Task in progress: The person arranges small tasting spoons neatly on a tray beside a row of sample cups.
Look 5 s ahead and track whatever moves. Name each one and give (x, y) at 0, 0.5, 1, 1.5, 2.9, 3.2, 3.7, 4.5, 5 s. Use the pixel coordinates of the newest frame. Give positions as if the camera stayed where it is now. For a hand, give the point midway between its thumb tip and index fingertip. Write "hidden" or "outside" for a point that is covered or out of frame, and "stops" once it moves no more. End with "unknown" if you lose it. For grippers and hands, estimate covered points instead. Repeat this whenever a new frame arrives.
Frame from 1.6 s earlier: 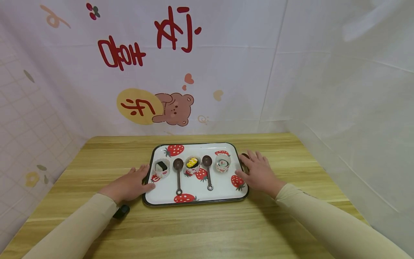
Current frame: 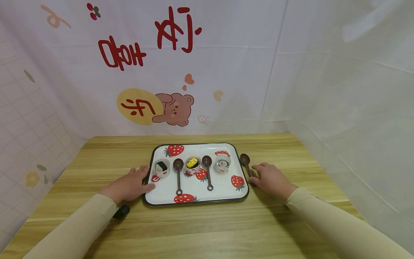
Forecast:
small brown tasting spoon: (248, 168) (248, 168) (248, 168) (248, 168) (247, 166) (246, 162) (244, 160) (241, 162) (238, 164)
right hand: (252, 175) (252, 181) (253, 183) (252, 182) (252, 180) (250, 177) (247, 175) (244, 177) (240, 180)

